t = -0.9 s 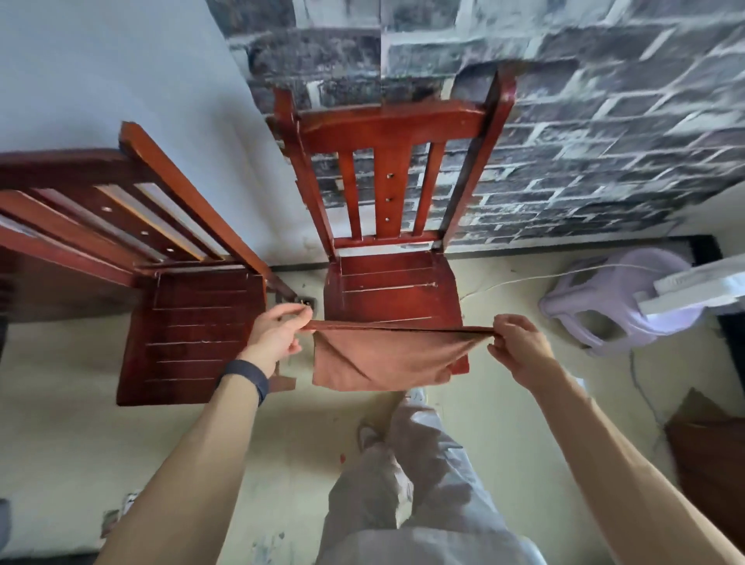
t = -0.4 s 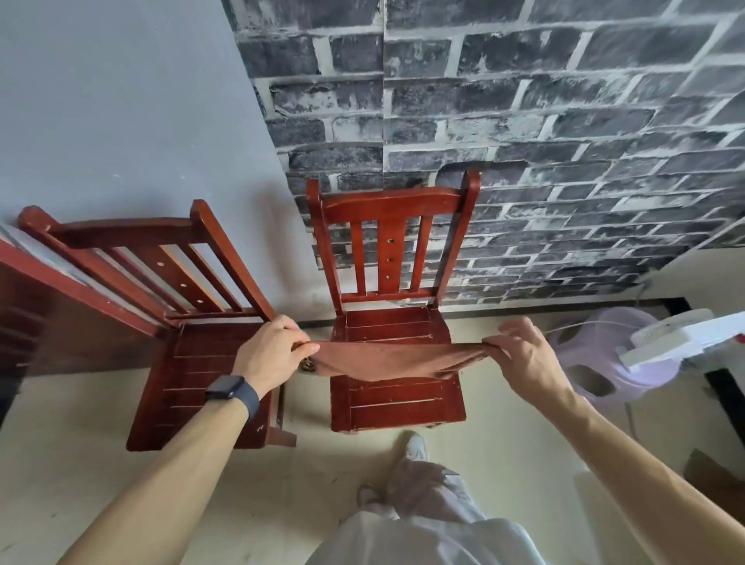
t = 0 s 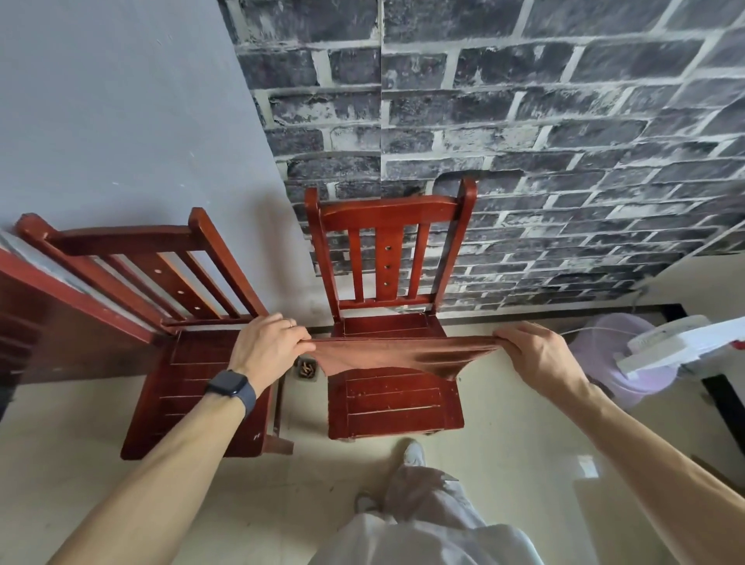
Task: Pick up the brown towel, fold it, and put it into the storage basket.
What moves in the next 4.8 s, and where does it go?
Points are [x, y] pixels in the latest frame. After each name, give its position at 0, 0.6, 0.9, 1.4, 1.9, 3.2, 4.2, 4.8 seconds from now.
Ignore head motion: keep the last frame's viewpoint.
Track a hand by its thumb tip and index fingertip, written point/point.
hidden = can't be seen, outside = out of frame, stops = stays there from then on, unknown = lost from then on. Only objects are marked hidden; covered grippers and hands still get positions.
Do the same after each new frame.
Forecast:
brown towel: [396, 354] [399, 319] [393, 322] [388, 391] [388, 377] [394, 373] [396, 364] [404, 391]
left hand: [312, 344]/[303, 339] [322, 305]/[318, 305] [318, 356]/[321, 353] [333, 440]/[331, 439] [340, 355]/[336, 359] [377, 371]/[371, 349] [387, 421]/[384, 426] [378, 423]/[382, 421]
right hand: [503, 343]/[499, 334] [484, 291]/[483, 287] [477, 335]/[475, 333] [459, 433]/[458, 433] [442, 356]/[445, 361] [414, 379]/[426, 359] [434, 411]/[439, 413] [439, 429]/[437, 427]

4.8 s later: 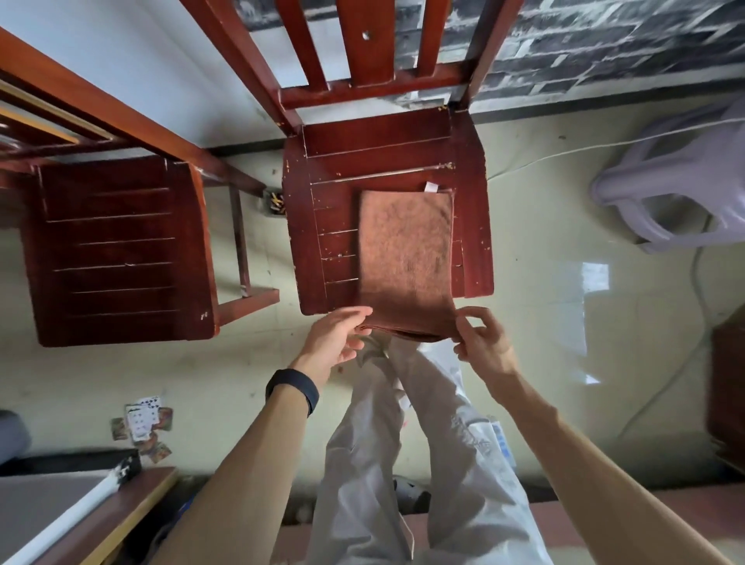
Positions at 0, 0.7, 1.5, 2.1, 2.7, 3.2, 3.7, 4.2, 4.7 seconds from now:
brown towel: [406, 262] [406, 236] [407, 232] [408, 230] [404, 229] [492, 224] hidden hidden hidden
left hand: [364, 316]/[371, 311] [363, 194]/[358, 205] [367, 188]/[353, 201] [388, 232]/[369, 200] [370, 225]/[365, 222] [419, 179]/[409, 142] unknown
right hand: [459, 318]/[458, 316] [449, 191]/[451, 206] [453, 177]/[463, 201] [439, 215]/[465, 190] [431, 223]/[438, 217] [586, 257]/[607, 217] unknown

